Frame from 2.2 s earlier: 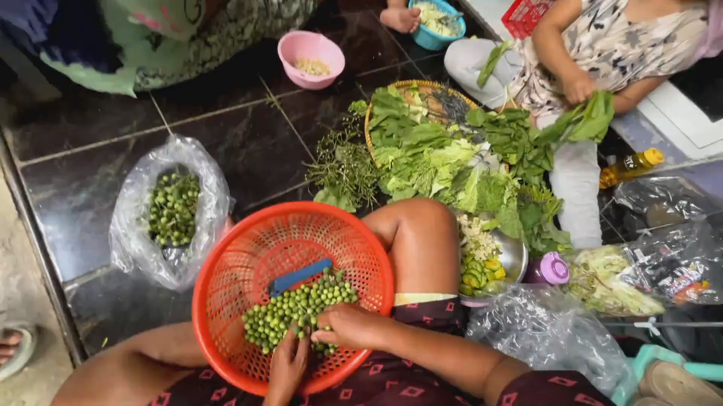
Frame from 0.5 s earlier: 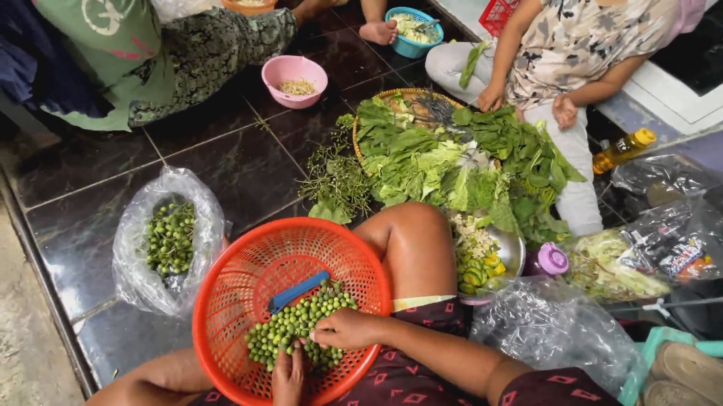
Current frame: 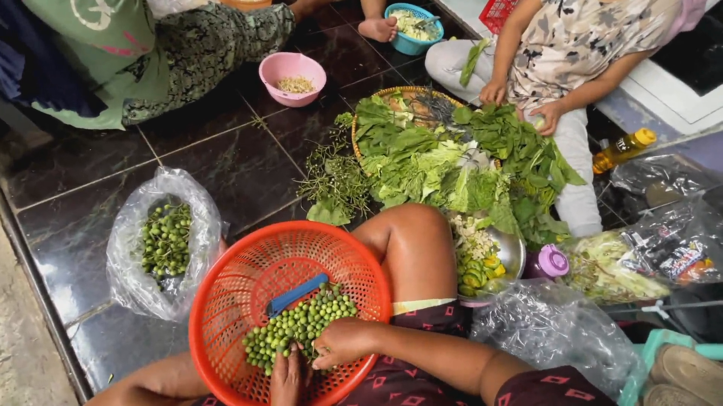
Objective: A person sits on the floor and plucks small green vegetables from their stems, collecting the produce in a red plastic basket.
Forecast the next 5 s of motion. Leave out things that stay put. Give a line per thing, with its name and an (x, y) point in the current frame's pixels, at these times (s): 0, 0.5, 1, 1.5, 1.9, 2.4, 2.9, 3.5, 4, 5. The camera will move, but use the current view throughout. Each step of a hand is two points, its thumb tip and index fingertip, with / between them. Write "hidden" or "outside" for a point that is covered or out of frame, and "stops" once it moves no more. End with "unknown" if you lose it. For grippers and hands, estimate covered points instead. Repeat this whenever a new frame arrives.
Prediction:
left hand: (294, 346)/(304, 348) (296, 354)/(287, 336) (309, 358)/(308, 341) (286, 349)/(295, 348) (287, 348)/(295, 348) (288, 348)/(294, 352) (291, 348)/(294, 339) (291, 352)/(281, 341) (288, 351)/(295, 347) (292, 355)/(298, 350)
right hand: (318, 367)/(337, 355) (305, 367)/(322, 361) (311, 400)/(316, 392) (316, 361)/(312, 369) (310, 346)/(317, 361) (303, 348)/(293, 345) (306, 358)/(296, 359) (297, 368)/(304, 353) (293, 372)/(318, 367) (327, 342)/(314, 340)

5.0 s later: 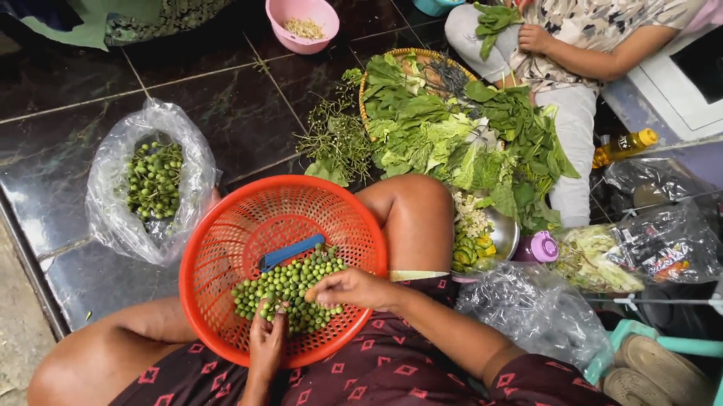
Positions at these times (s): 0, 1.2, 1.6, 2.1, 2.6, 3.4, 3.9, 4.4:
sprig of small green pea eggplants: (275, 308) (289, 304) (289, 309) (294, 305) (287, 305) (288, 308) (271, 304) (263, 306)
left hand: (282, 309)/(288, 305) (300, 305)/(292, 293) (298, 310)/(293, 298) (300, 308)/(300, 295) (296, 310)/(300, 301) (294, 306)/(305, 297) (276, 305)/(289, 296) (267, 303)/(280, 297)
right hand: (321, 300)/(307, 296) (297, 308)/(287, 298) (298, 310)/(296, 303) (297, 314)/(291, 311) (294, 299)/(289, 292) (309, 304)/(305, 300) (306, 290)/(299, 289) (312, 273)/(310, 279)

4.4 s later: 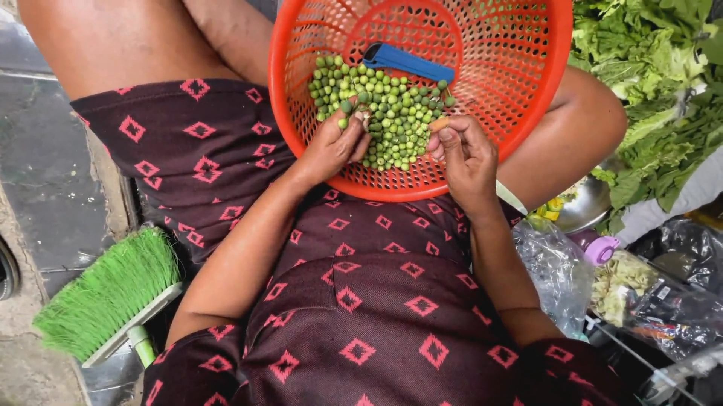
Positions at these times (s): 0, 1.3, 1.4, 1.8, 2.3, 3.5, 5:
sprig of small green pea eggplants: (354, 113) (361, 123) (368, 128) (369, 150) (379, 133) (376, 151) (372, 143)
left hand: (361, 114)/(377, 119) (368, 139)/(378, 144) (376, 144)/(380, 147) (377, 161)/(400, 131) (375, 148)/(396, 124) (380, 148)/(363, 167) (380, 147)/(361, 168)
right hand: (445, 126)/(432, 128) (683, 32)/outside (540, 61)/(530, 51) (383, 145)/(371, 139) (392, 137)/(387, 132) (384, 155)/(402, 162) (410, 152)/(403, 169)

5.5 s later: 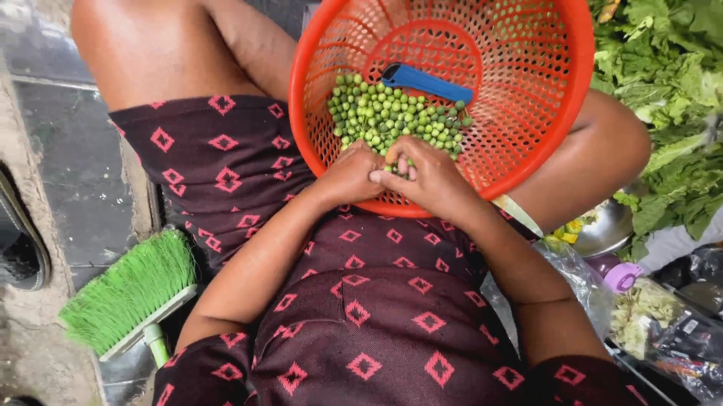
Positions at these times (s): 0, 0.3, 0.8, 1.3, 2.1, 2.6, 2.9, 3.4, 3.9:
sprig of small green pea eggplants: (386, 167) (398, 172) (403, 183) (406, 183) (399, 169) (400, 166) (401, 166) (397, 152) (402, 171)
left hand: (391, 178)/(372, 186) (396, 183)/(373, 192) (399, 187)/(376, 193) (398, 188)/(376, 193) (397, 170)/(377, 188) (395, 170)/(378, 187) (402, 166)/(383, 187) (398, 157)/(386, 180) (390, 167)/(413, 173)
right hand: (381, 177)/(391, 161) (393, 179)/(400, 168) (400, 176)/(403, 175) (406, 180)/(404, 178) (466, 166)/(440, 171) (398, 181)/(403, 180) (403, 180)/(405, 176) (427, 171)/(430, 139) (412, 175)/(410, 162)

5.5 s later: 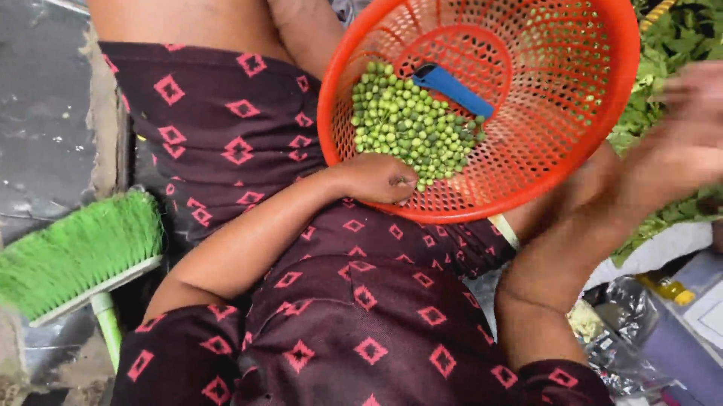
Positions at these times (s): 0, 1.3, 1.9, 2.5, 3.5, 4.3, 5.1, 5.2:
sprig of small green pea eggplants: (407, 184) (417, 172) (416, 181) (413, 179) (416, 168) (419, 150) (424, 155) (426, 154)
left hand: (407, 192)/(408, 197) (411, 173)/(411, 173) (412, 170)/(420, 165) (415, 169)/(422, 160) (425, 158)/(423, 167) (420, 140)/(418, 151) (428, 149)/(425, 162) (425, 154)/(422, 166)

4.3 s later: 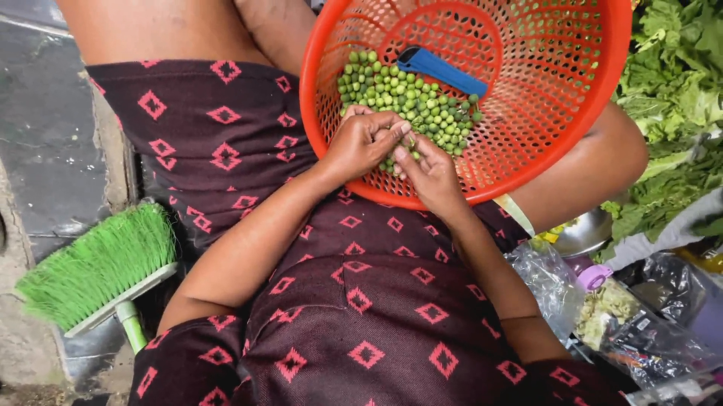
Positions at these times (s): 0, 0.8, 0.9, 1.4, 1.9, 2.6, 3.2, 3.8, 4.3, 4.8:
sprig of small green pea eggplants: (408, 140) (412, 143) (413, 143) (416, 167) hidden hidden hidden hidden hidden hidden
blue utility knife: (443, 71) (443, 71) (443, 71) (443, 71) (443, 71) (425, 67) (422, 63) (416, 70) stops
left hand: (407, 129)/(407, 141) (415, 138)/(413, 151) (414, 143)/(413, 155) (416, 157)/(411, 170) (409, 197)/(389, 207) (400, 186)/(395, 193) (402, 180)/(402, 175) (404, 169)/(410, 178) (404, 183)/(404, 200) (401, 186)/(399, 200)
right hand: (398, 152)/(392, 141) (443, 136)/(449, 106) (423, 149)/(421, 126) (430, 168)/(429, 153) (452, 101)/(444, 91) (427, 117)/(433, 105) (427, 113)/(428, 103) (414, 176)/(412, 164) (410, 192)/(413, 181) (411, 133)/(406, 118)

